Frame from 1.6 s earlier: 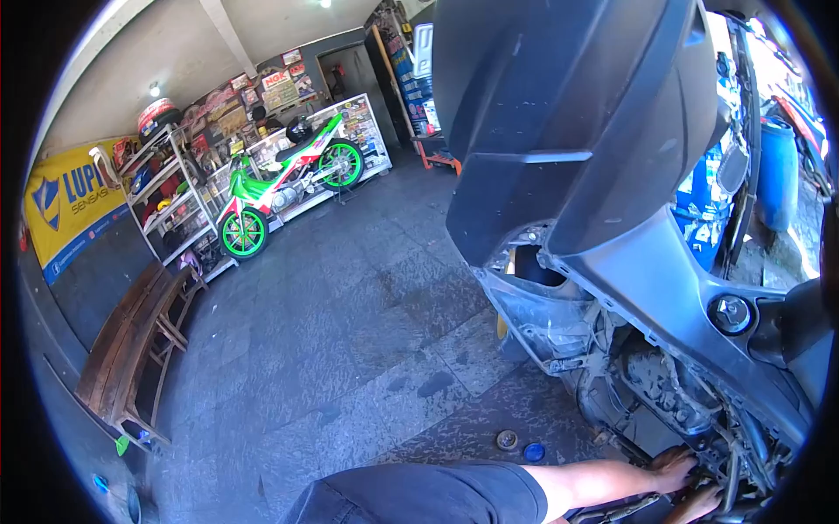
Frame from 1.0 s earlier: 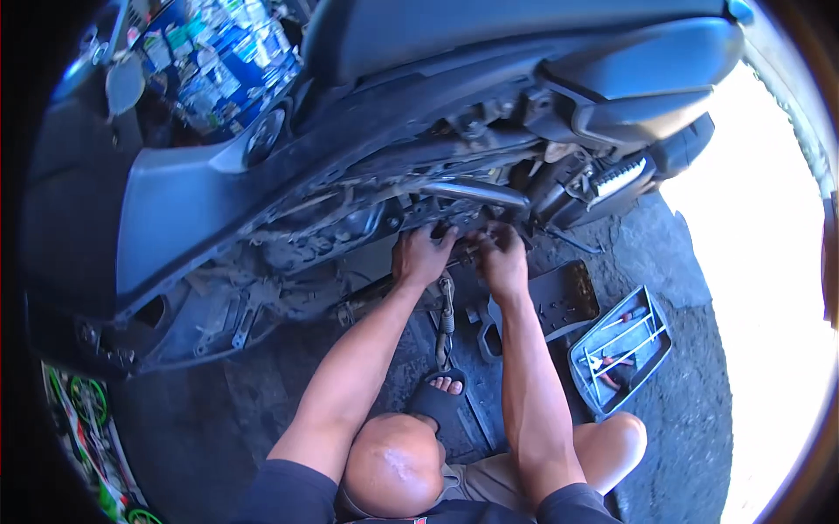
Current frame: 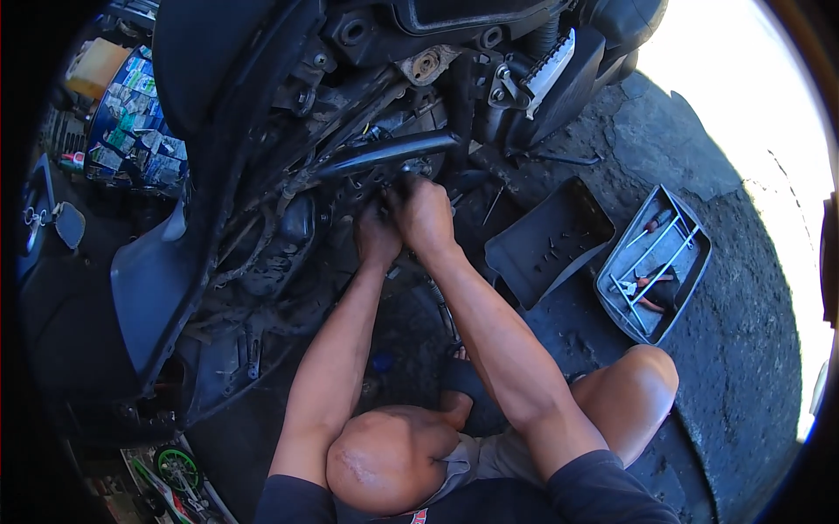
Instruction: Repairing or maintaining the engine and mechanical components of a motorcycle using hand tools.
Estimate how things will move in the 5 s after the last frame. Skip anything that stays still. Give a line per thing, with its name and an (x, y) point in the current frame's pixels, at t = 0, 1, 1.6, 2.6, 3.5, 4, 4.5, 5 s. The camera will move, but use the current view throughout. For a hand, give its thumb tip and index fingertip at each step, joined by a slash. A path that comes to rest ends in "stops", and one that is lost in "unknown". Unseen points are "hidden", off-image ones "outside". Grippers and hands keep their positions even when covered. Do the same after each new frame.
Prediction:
small dark metal engine part: (392, 198) (389, 203) (405, 211) hidden (434, 190) (435, 196) (422, 191) (427, 194)
left hand: (393, 195)/(389, 190) (404, 200)/(393, 196) (422, 215)/(406, 205) (428, 205)/(416, 195) (424, 191)/(414, 186) (413, 193)/(405, 189) stops
right hand: (390, 191)/(399, 187) (390, 194)/(401, 195) (405, 192)/(414, 197) (407, 183)/(421, 179) (448, 178)/(437, 169) (453, 184)/(444, 170) (440, 180)/(432, 169) (442, 181)/(434, 168)

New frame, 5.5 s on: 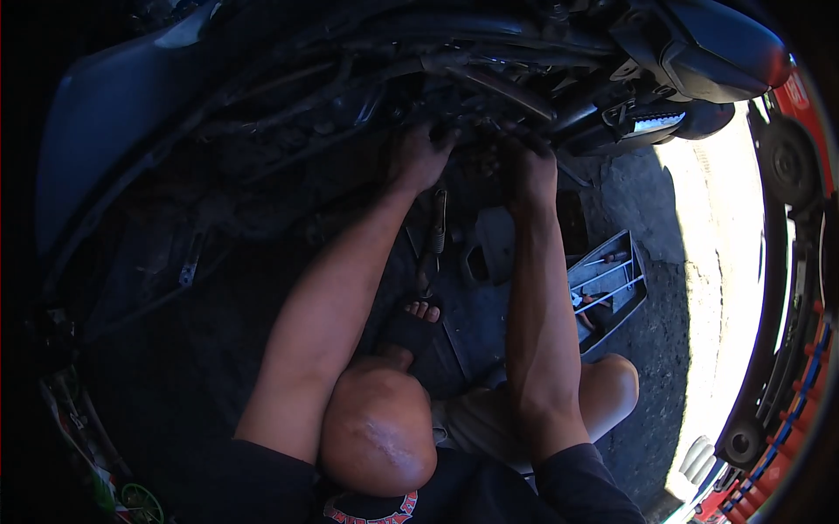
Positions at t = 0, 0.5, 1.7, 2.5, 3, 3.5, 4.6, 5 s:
left hand: (458, 133)/(440, 122) (458, 132)/(441, 127) (463, 132)/(439, 131) (464, 134)/(442, 123) (457, 131)/(436, 127) (464, 135)/(444, 113) (464, 131)/(449, 113) (464, 131)/(453, 105)
right hand: (508, 135)/(501, 123) (501, 119)/(503, 122) (487, 128)/(492, 133) (487, 132)/(494, 140) (482, 134)/(488, 134) (483, 136)/(492, 137) (485, 131)/(493, 131) (484, 125)/(498, 129)

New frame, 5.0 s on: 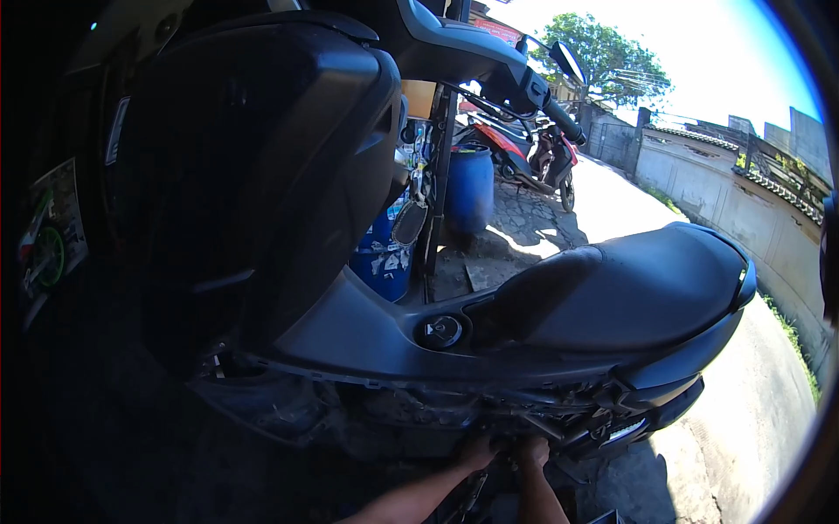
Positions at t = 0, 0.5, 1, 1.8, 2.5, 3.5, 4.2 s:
left hand: (505, 440)/(502, 423) (508, 441)/(501, 427) (506, 441)/(498, 428) (504, 440)/(494, 427) (502, 441)/(489, 430) stops

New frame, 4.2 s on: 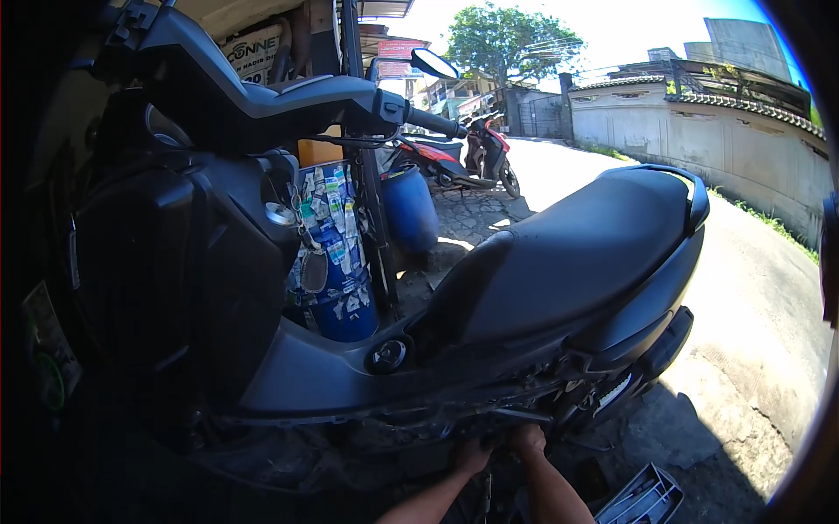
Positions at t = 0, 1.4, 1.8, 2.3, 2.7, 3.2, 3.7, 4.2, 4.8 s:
right hand: (508, 429)/(519, 425) (513, 433)/(522, 430) (514, 430)/(519, 430) (515, 426)/(519, 418) (518, 422)/(524, 417) (514, 420)/(520, 419) (519, 413)/(524, 415) (519, 416)/(525, 416) (529, 416)/(539, 411)

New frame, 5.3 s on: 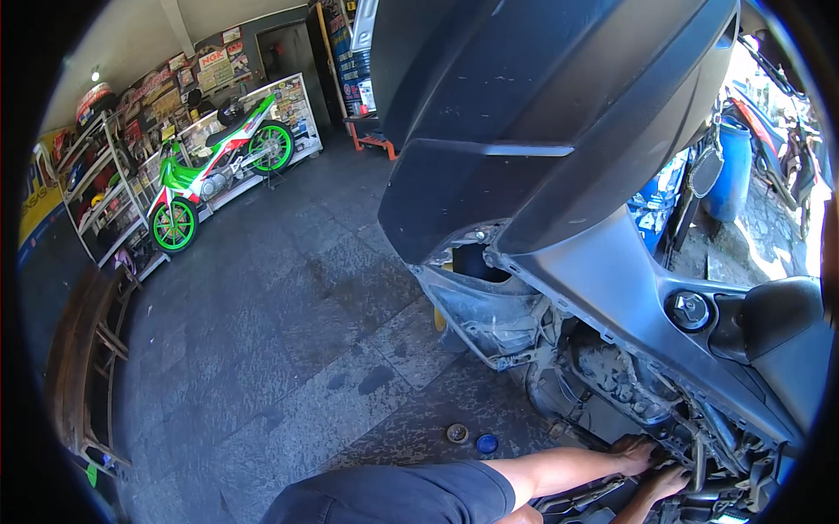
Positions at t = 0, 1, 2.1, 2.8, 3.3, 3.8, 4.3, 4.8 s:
left hand: (662, 453)/(658, 444) (654, 463)/(647, 451) (651, 471)/(653, 454) stops

